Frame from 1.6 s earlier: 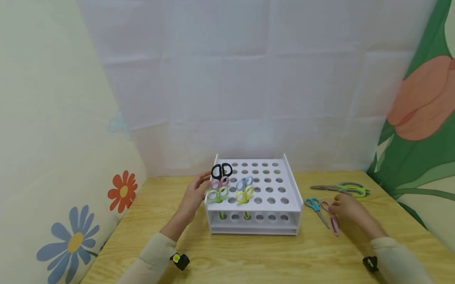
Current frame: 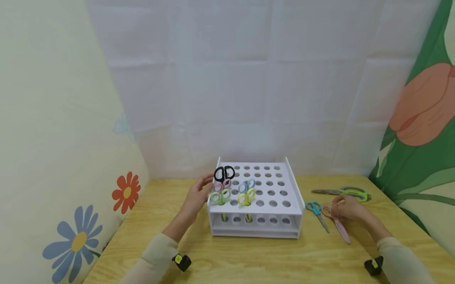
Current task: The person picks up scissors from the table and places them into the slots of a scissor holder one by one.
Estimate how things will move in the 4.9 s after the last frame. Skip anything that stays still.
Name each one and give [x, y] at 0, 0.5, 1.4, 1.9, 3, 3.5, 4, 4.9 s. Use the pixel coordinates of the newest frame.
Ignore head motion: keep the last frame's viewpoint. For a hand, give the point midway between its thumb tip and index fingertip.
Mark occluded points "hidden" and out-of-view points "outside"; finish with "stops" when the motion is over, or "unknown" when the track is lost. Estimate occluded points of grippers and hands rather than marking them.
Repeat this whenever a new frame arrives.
pink scissors: [336, 221] [337, 214] [332, 198] [328, 192] [293, 180] [284, 180] [284, 182] [274, 199]
right hand: [325, 208] [324, 200] [318, 183] [316, 177] [295, 169] [288, 168] [287, 171] [270, 190]

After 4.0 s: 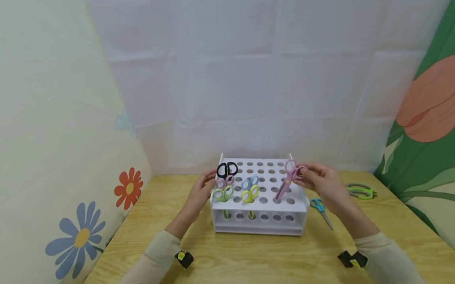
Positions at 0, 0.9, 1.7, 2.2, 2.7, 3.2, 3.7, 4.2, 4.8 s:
pink scissors: [289, 179] [278, 196] stops
right hand: [291, 168] [273, 188] [270, 194] [269, 196] [275, 187] [286, 178] [302, 172] [301, 187] [307, 197]

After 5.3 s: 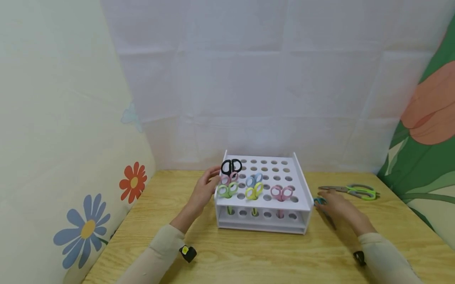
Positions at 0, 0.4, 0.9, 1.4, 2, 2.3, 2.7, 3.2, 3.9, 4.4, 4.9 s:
teal-handled scissors: [324, 209] [324, 209] [325, 210] [325, 210] [321, 209] [319, 211] [320, 208] [321, 199] [326, 186] [328, 179] [322, 173]
right hand: [310, 199] [313, 204] [316, 209] [313, 205] [307, 202] [306, 203] [306, 199] [308, 188] [313, 173] [316, 164] [318, 161]

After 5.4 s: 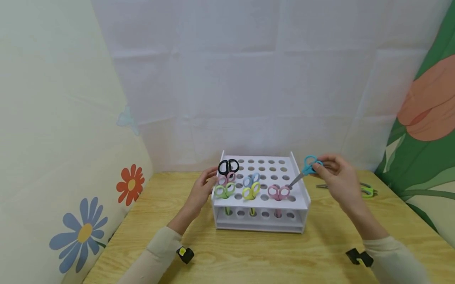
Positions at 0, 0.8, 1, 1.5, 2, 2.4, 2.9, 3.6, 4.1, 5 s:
teal-handled scissors: [305, 171] [298, 174] [296, 176] [290, 182] stops
right hand: [307, 163] [295, 168] [293, 170] [285, 178] [284, 179] [284, 180] [284, 180] [283, 182] [283, 180] [308, 170]

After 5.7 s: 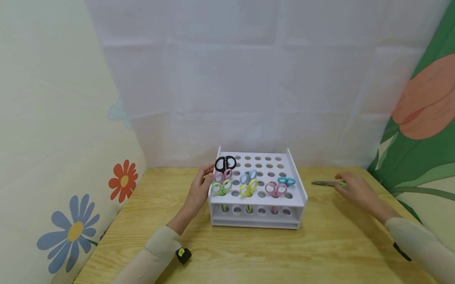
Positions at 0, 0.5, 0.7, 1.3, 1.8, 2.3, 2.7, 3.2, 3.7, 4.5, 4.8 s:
right hand: [326, 181] [349, 187] [352, 186] [354, 186] [355, 189] [355, 187] [355, 188] [358, 184] [359, 179] [356, 168] [353, 166]

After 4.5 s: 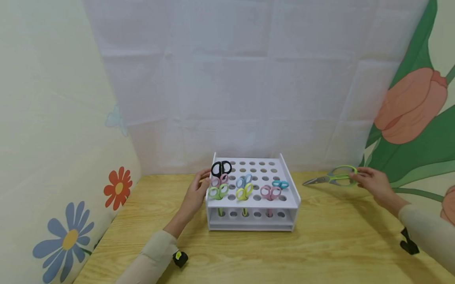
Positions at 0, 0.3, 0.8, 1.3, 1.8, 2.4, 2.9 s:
large green and gray scissors: [332, 178] [331, 176] [327, 174] [324, 172] [325, 169] [321, 159] [313, 149]
right hand: [344, 171] [341, 168] [335, 165] [330, 163] [331, 158] [329, 146] [325, 136]

